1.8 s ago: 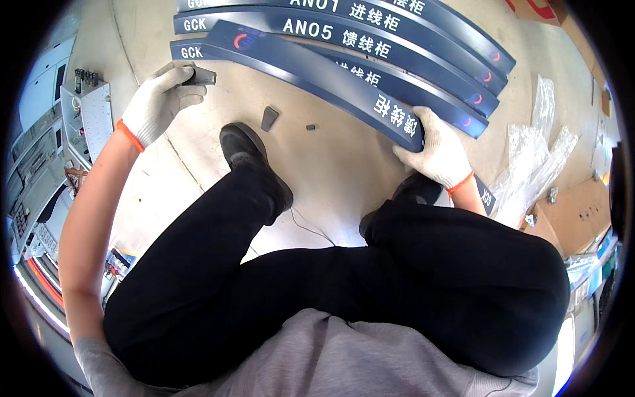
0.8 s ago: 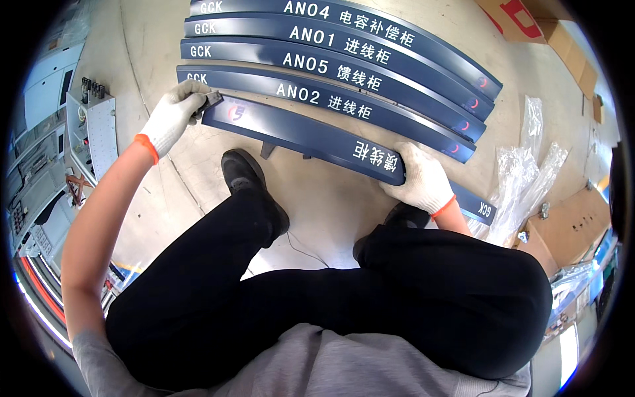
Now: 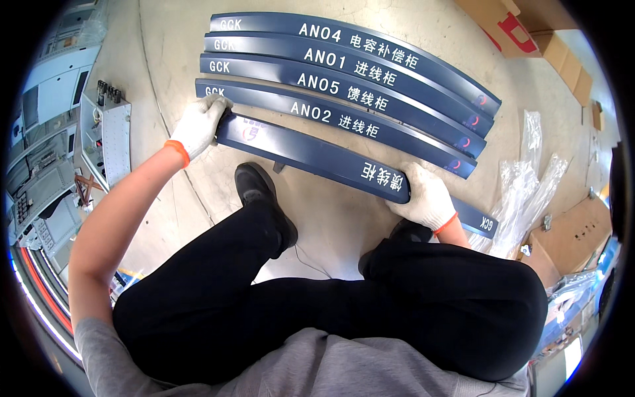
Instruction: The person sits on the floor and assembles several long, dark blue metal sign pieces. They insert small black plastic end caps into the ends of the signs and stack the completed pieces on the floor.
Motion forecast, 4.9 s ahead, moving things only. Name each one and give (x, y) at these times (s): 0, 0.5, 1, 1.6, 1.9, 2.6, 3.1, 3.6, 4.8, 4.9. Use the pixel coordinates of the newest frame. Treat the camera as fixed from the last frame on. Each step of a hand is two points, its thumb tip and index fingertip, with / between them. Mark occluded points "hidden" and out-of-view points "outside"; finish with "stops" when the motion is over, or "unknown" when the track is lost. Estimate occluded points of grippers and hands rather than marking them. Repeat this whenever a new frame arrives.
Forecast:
long dark blue metal sign: (342, 164) (338, 155) (333, 160) (333, 152) (336, 155) (338, 163) (352, 148) (388, 155) hidden hidden
small black plastic end cap: (222, 119) (214, 108) (208, 107) (199, 106) (202, 104) (190, 112) (181, 58) (242, 13) outside outside
left hand: (223, 98)/(232, 110) (216, 70)/(236, 98) (223, 89)/(231, 110) (209, 75)/(232, 87) (210, 71)/(233, 87) (195, 73)/(239, 62) (174, 30)/(228, 18) (218, 16)/(270, 5) outside outside
right hand: (392, 195)/(400, 170) (392, 191)/(402, 165) (399, 194)/(403, 164) (396, 197)/(404, 164) (403, 199)/(410, 164) (409, 213)/(416, 178) (439, 236)/(422, 202) (468, 242)/(421, 234) unknown

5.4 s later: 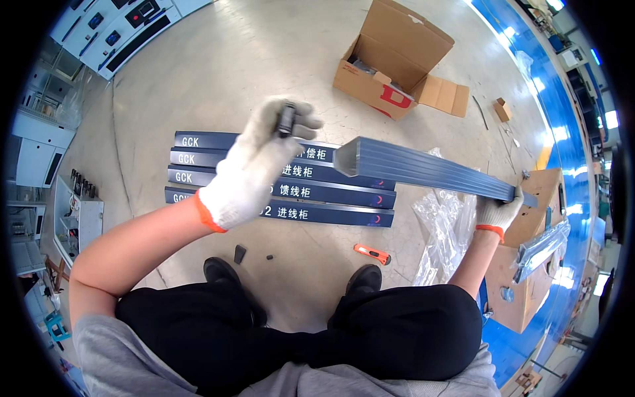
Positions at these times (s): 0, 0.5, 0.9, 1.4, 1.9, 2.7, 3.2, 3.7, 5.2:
long dark blue metal sign: (446, 174) (440, 176) (436, 175) (431, 182) (440, 191) (476, 217) (485, 250) (492, 161) (404, 38)
small black plastic end cap: (286, 119) (326, 153) (326, 148) (297, 151) (299, 154) hidden hidden hidden hidden
left hand: (289, 149)/(303, 114) (311, 177)/(331, 135) (317, 176)/(335, 126) (309, 164)/(326, 129) (317, 201)/(314, 90) (354, 162)/(337, 143) (328, 153)/(334, 157) (353, 103)/(344, 109) (300, 212)/(296, 209)
right hand: (518, 185)/(505, 180) (516, 186)/(501, 180) (515, 190)/(500, 184) (527, 201)/(511, 192) (549, 246)/(549, 220) (557, 253)/(572, 227) (554, 306)/(580, 282) (521, 178)/(552, 133) (366, 79)/(365, 57)

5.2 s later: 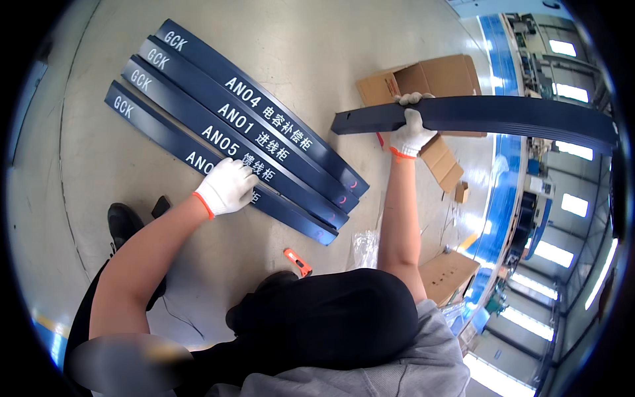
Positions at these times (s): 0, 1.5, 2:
long dark blue metal sign: (471, 113) (452, 247) (408, 219)
left hand: (249, 191)/(246, 186) (249, 227)/(244, 212) (167, 214)/(160, 194)
right hand: (407, 112)/(425, 95) (482, 253)/(485, 218) (384, 227)/(395, 206)

